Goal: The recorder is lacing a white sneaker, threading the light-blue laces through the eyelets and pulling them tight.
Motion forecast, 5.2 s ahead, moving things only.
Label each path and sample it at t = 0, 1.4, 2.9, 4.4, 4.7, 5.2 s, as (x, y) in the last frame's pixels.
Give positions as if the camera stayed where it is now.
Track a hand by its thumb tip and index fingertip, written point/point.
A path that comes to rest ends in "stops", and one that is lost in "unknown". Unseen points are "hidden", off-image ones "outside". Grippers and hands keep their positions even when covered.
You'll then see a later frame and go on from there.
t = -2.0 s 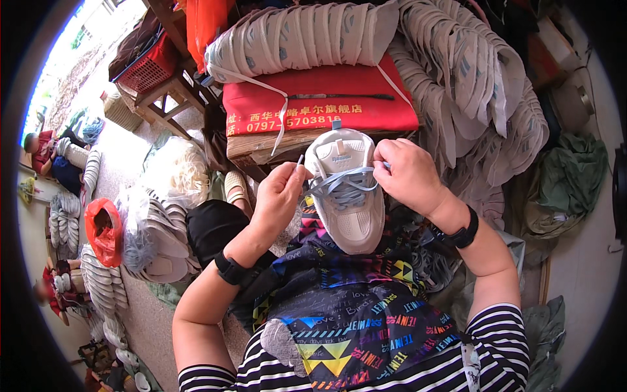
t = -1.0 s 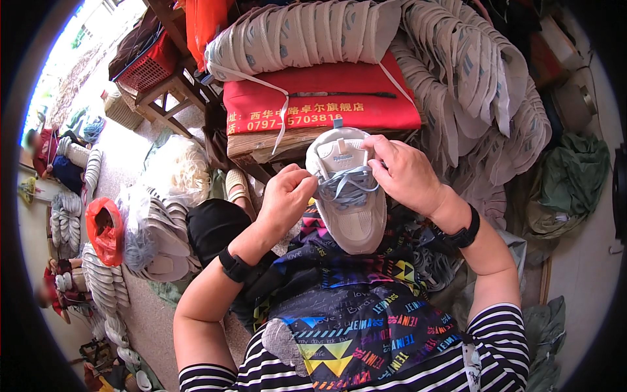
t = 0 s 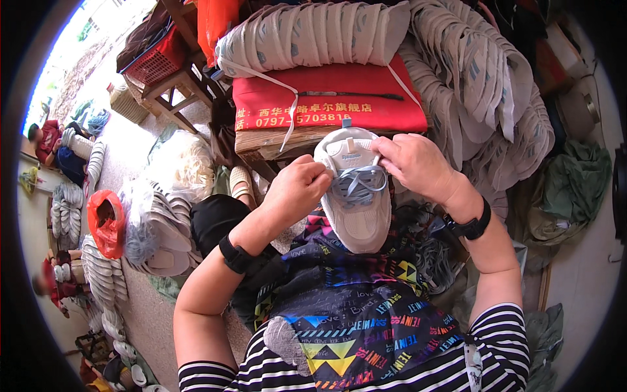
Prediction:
white sneaker upper with blue heel tab: (355, 190) (355, 191) (360, 208) outside stops
light-blue shoelace: (358, 184) (354, 185) (343, 226) hidden hidden hidden
left hand: (327, 176)/(323, 180) (333, 173)/(327, 166) (307, 188)/(323, 145) (216, 277)/(219, 277) (230, 295)/(226, 299) (227, 293)/(212, 290)
right hand: (385, 162)/(376, 147) (370, 166)/(379, 160) (388, 140)/(354, 156) (257, 64)/(239, 36) (315, 306)/(329, 340) (250, 377)/outside

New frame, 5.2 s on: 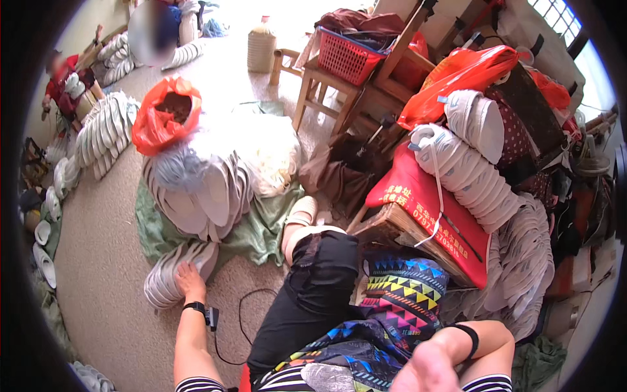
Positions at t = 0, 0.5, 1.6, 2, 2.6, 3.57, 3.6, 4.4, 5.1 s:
white sneaker upper with blue stripes: (201, 263) (207, 255) (404, 330) (427, 294) (416, 296) (415, 294) stops
bundle of light-blue shoelaces: (459, 367) (459, 367) (459, 367) (459, 367) (459, 367) (404, 354) (404, 354) (431, 368) (431, 368)
left hand: (200, 277)/(188, 263) (186, 270)/(186, 266) (393, 268)/(387, 294) (425, 266)/(426, 247) (425, 281)/(432, 250) (427, 282)/(434, 251) (427, 282)/(434, 251) (423, 279)/(430, 248) (423, 277)/(432, 247)
right hand: outside outside (433, 352)/(444, 344) (458, 285)/(444, 282) (438, 312)/(429, 312) (395, 352)/(401, 351) (396, 351)/(402, 351) (479, 358)/(475, 353) unknown

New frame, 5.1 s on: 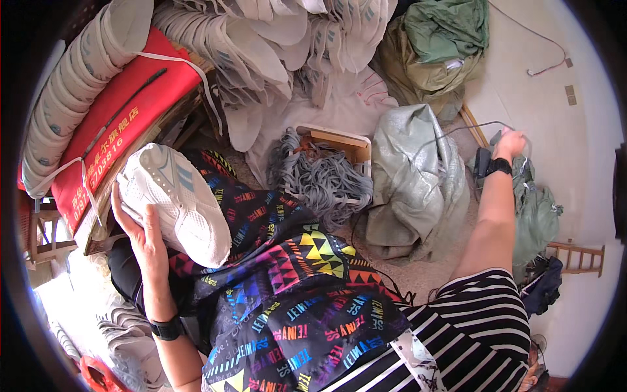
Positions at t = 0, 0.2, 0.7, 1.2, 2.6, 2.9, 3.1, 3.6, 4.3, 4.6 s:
bundle of light-blue shoelaces: (321, 179) (321, 179) (304, 176) (313, 171) (451, 132) (423, 113) (390, 122) (333, 147) (314, 141) (325, 136)
right hand: (522, 137)/(515, 136) (441, 149)/(437, 154) (292, 142)/(298, 149) (301, 145)/(303, 146) unknown

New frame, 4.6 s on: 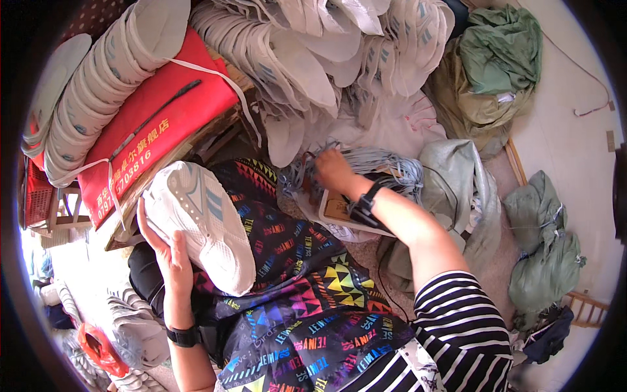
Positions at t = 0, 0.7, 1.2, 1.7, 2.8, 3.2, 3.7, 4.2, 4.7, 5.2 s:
white sneaker upper with blue stripes: (201, 225) (203, 227) (204, 218) (204, 212) (201, 219) (203, 223) (197, 221) (197, 221) (200, 224) (213, 219)
bundle of light-blue shoelaces: (367, 171) (373, 176) (453, 137) (500, 230) (364, 190) (337, 216) stops
light-blue shoelace: hidden hidden hidden hidden hidden (337, 165) (242, 233) (206, 258) (202, 254) (213, 232)
left hand: (177, 229)/(139, 201) (179, 234)/(140, 205) (179, 221)/(143, 194) (178, 214)/(144, 190) (177, 221)/(141, 194) (170, 231)/(137, 207) (235, 275)/(252, 267) (222, 271)/(221, 268) (213, 259)/(222, 263) (205, 261)/(205, 239)
right hand: (314, 177)/(316, 162) (294, 173)/(297, 166) (536, 83)/(533, 78) (576, 137)/(572, 127) (324, 179)/(331, 175) (343, 149)/(340, 152) (270, 190)/(272, 182) (212, 265)/(202, 252) (206, 262)/(192, 251) (215, 226)/(218, 218)

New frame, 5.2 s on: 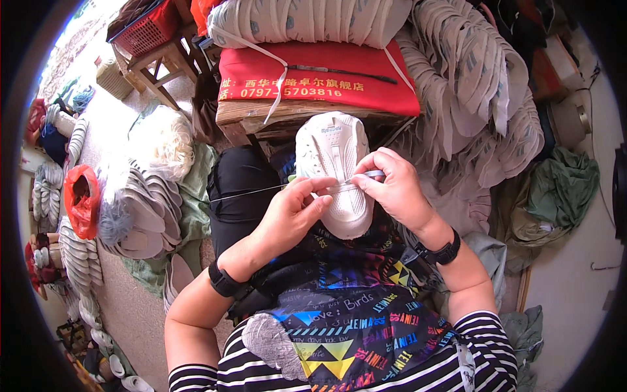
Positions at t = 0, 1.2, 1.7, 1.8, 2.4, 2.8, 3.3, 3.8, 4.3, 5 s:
light-blue shoelace: (351, 181) (336, 182) (337, 187) (337, 185) (336, 187) (335, 181) (342, 183) (338, 184) stops
left hand: (327, 197)/(333, 183) (289, 212)/(296, 204) (106, 267)/(111, 272) (107, 269)/(111, 274) (123, 254)/(122, 252) (271, 167)/(279, 166) (325, 185)/(323, 198) (318, 189)/(314, 200) (323, 193)/(316, 198) (318, 199)/(321, 181)
right hand: (358, 178)/(363, 175) (361, 184)/(365, 177) (425, 210)/(425, 208) (432, 211)/(428, 214) (486, 240)/(483, 239) (391, 173)/(385, 173) (361, 183)/(362, 190) (359, 178)/(370, 176) (357, 186)/(365, 183) (361, 177)/(346, 163)

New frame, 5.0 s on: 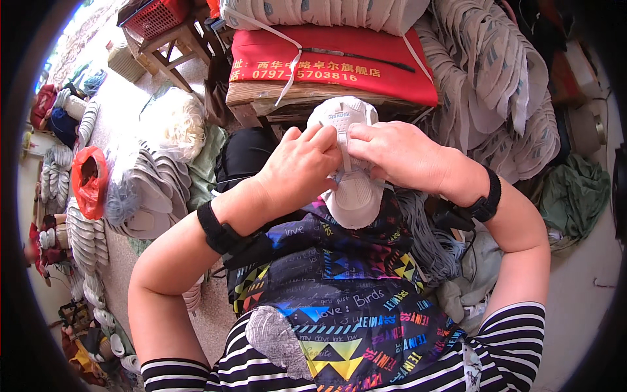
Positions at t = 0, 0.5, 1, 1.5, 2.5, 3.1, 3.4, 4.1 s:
white sneaker upper with blue stripes: (347, 162) (347, 161) (344, 162) (349, 160) (343, 146) (344, 160) stops
light-blue shoelace: (348, 171) (353, 170) (344, 165) (351, 161) (390, 70) (324, 159) (337, 160) (331, 89)
left hand: (328, 186)/(332, 167) (339, 168)/(325, 167) (333, 152)/(326, 161) (346, 125)/(347, 129) (350, 149)/(361, 178) (305, 157)/(302, 168) (299, 136)/(301, 159) outside
right hand: (374, 166)/(358, 150) (370, 169)/(369, 155) (355, 160)/(358, 159) (364, 113)/(360, 115) unknown

